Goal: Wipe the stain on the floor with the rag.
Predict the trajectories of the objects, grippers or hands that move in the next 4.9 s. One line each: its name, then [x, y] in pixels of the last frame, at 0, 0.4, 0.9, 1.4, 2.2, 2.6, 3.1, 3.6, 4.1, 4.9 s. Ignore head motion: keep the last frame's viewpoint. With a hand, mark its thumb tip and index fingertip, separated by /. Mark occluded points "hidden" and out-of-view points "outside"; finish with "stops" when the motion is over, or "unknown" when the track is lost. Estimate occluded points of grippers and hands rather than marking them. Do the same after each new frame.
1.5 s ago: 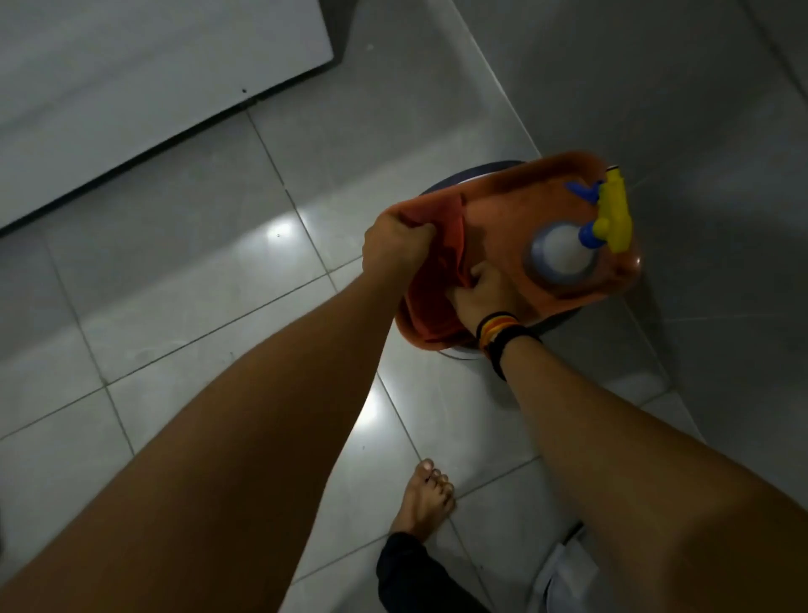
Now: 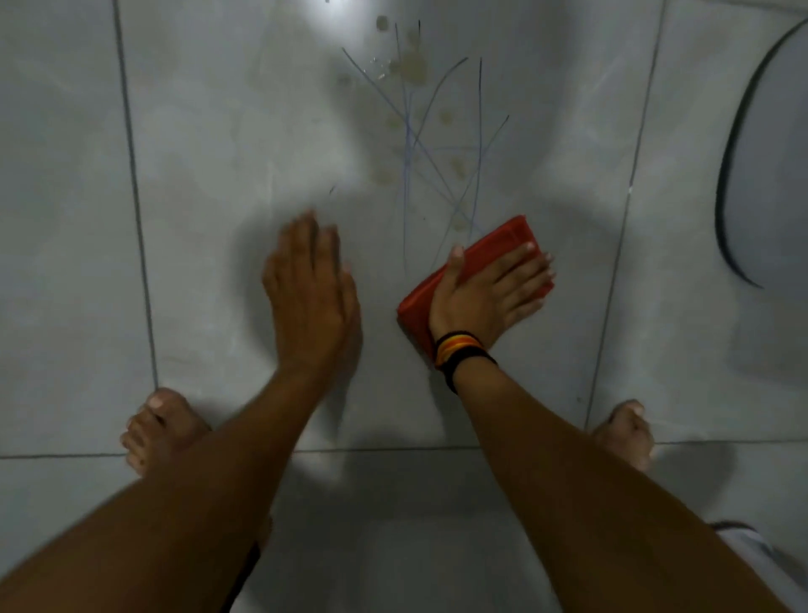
red cloth rag: [470, 284] [491, 348] [485, 299] [478, 272] [426, 80] [452, 102] [436, 117] [426, 167] [356, 32] [447, 104]
left hand: [338, 268]/[323, 229] [304, 216]/[272, 164] [301, 218]/[267, 165] [303, 219]/[272, 166] stops
right hand: [463, 251]/[529, 253] [470, 333]/[490, 289] [466, 284]/[496, 239] [450, 261]/[468, 210] [400, 53]/outside [419, 81]/[436, 23] [405, 94]/[424, 34] [392, 152]/[397, 95] [318, 5]/outside [436, 67]/[487, 34]

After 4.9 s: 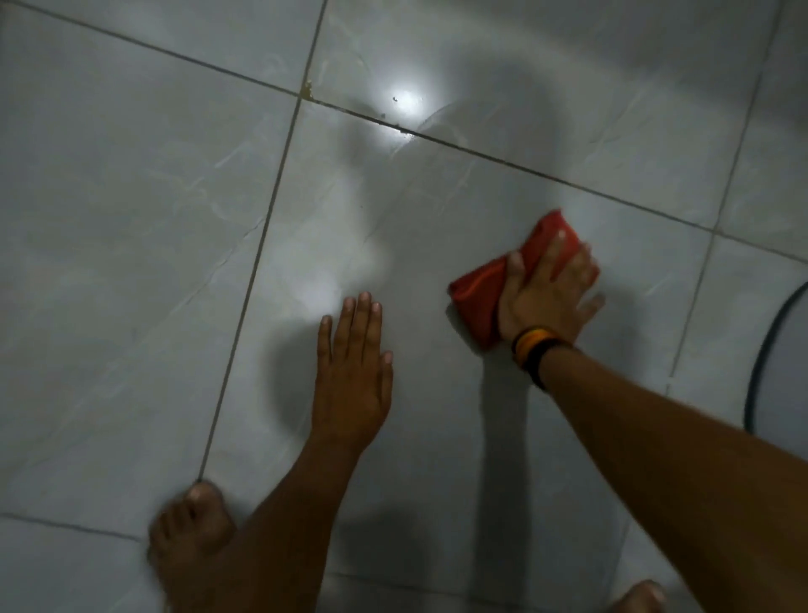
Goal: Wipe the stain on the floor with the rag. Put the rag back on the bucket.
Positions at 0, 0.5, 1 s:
red cloth rag: [520, 279] [528, 359] outside
left hand: [383, 350]/[369, 304] [497, 343]/[468, 330] outside
right hand: [519, 255]/[562, 236] [533, 380]/[549, 376] outside

